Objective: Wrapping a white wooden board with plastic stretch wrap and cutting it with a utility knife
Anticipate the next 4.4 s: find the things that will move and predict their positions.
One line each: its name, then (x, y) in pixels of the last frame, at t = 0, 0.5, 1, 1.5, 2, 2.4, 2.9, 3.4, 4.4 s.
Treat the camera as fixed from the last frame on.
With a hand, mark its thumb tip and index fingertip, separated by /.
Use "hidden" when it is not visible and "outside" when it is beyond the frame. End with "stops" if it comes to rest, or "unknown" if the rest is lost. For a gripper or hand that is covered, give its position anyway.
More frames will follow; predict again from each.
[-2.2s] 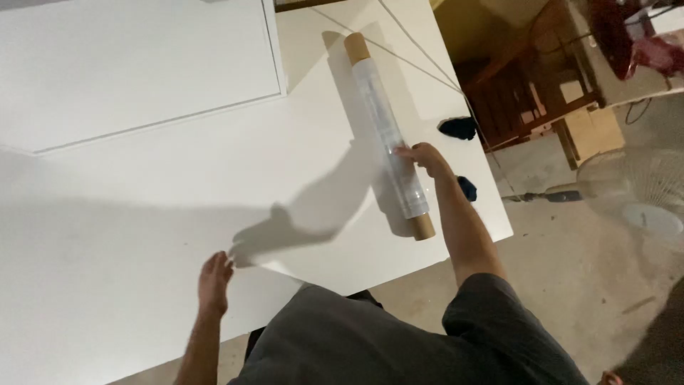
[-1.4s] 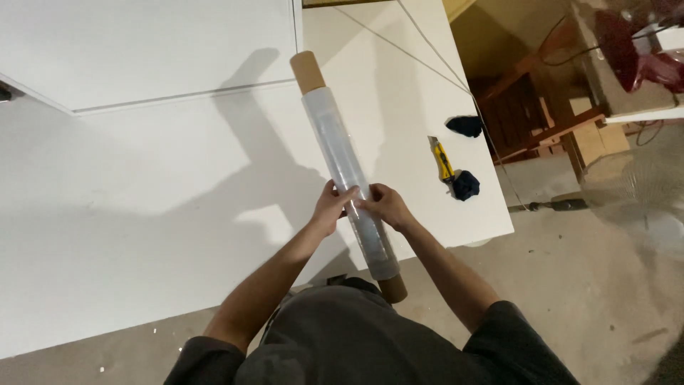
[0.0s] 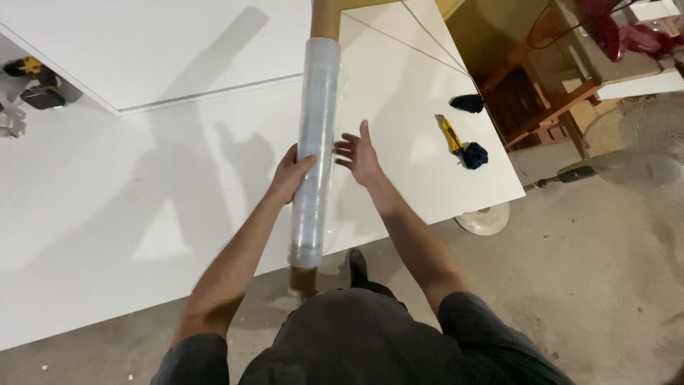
roll of clear stretch wrap: (316, 150) (296, 153) (271, 153) (251, 178) (250, 196) (246, 189) (248, 176) (252, 167) (238, 175)
left hand: (317, 159)/(306, 144) (282, 156)/(291, 154) (243, 153)/(292, 156) (222, 169)/(270, 175) (250, 180)/(247, 185) (258, 179)/(240, 190) (263, 168)/(239, 180) (271, 162)/(240, 173) (248, 170)/(213, 169)
right hand: (367, 121)/(342, 136) (326, 124)/(325, 134) (306, 67)/(314, 81) outside (432, 97)/(426, 104) (402, 116)/(405, 125) (371, 105)/(375, 96) (374, 106)/(384, 93) (370, 148)/(389, 125)

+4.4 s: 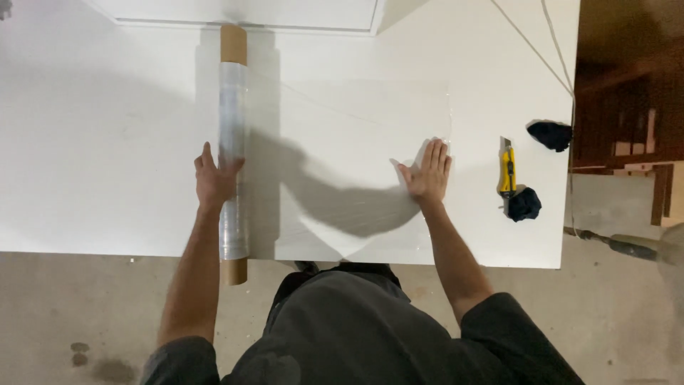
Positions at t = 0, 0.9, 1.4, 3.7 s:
roll of clear stretch wrap: (233, 160) (91, 158) (3, 151) hidden
left hand: (245, 160)/(207, 145) (54, 167)/(4, 174) outside outside
right hand: (398, 165)/(432, 143) (377, 158)/(420, 138) (373, 157)/(411, 137) (382, 112)/(412, 101)

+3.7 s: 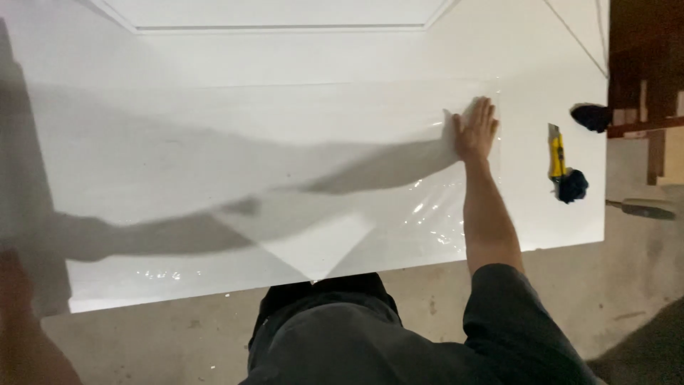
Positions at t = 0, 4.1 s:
right hand: (458, 112)/(483, 98) (506, 62)/(504, 70)

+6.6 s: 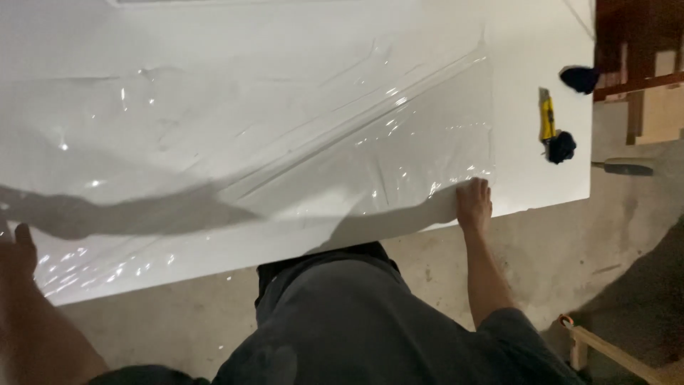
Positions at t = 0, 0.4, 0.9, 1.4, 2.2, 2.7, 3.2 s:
left hand: (18, 222)/outside (19, 235)/outside outside outside outside outside outside
right hand: (460, 189)/(470, 184) (487, 188)/(490, 185) (500, 222)/(504, 215) (456, 179)/(490, 175) (458, 193)/(490, 184) (321, 244)/(346, 220) (285, 247)/(314, 222)

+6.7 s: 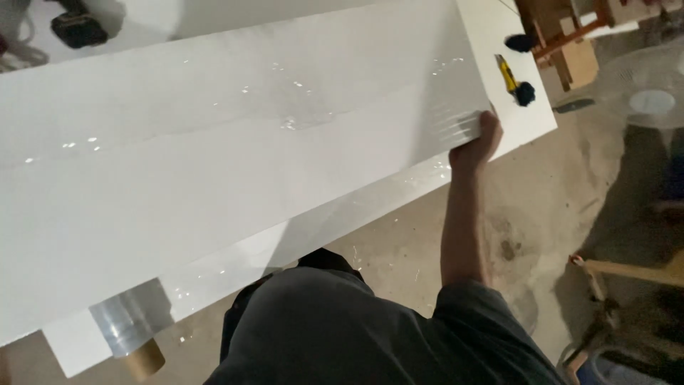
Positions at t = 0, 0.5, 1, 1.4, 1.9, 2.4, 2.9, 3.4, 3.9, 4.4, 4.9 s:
white wooden cabinet: (219, 155) (215, 146) (229, 136) (279, 108) stops
right hand: (486, 112)/(479, 106) (475, 108)/(473, 107) (551, 123)/(535, 123) (506, 88)/(502, 87) (496, 47)/(491, 46) (446, 24)/(443, 23) outside outside outside outside outside

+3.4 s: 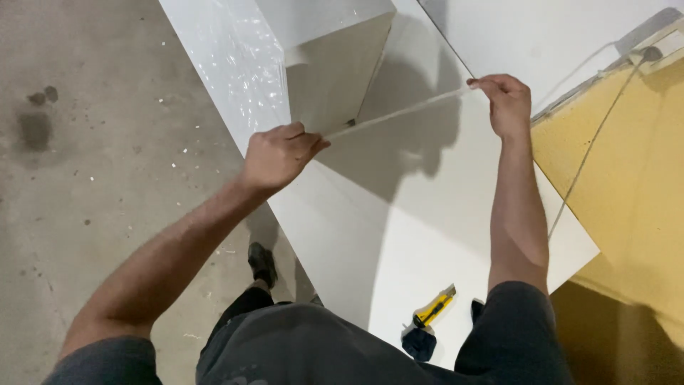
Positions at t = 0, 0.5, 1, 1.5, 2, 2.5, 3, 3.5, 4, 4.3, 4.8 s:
left hand: (324, 140)/(315, 142) outside/(250, 4) (254, 30)/(248, 20) (318, 55)/outside (339, 22)/outside (333, 23)/outside (336, 9)/outside (315, 13)/outside (96, 50)/(96, 40) (110, 6)/outside outside
right hand: (471, 83)/(477, 78) outside (401, 6)/(393, 8) outside (385, 5)/outside (347, 101)/(358, 103) (306, 92)/(332, 93) (349, 10)/(382, 21) outside outside outside

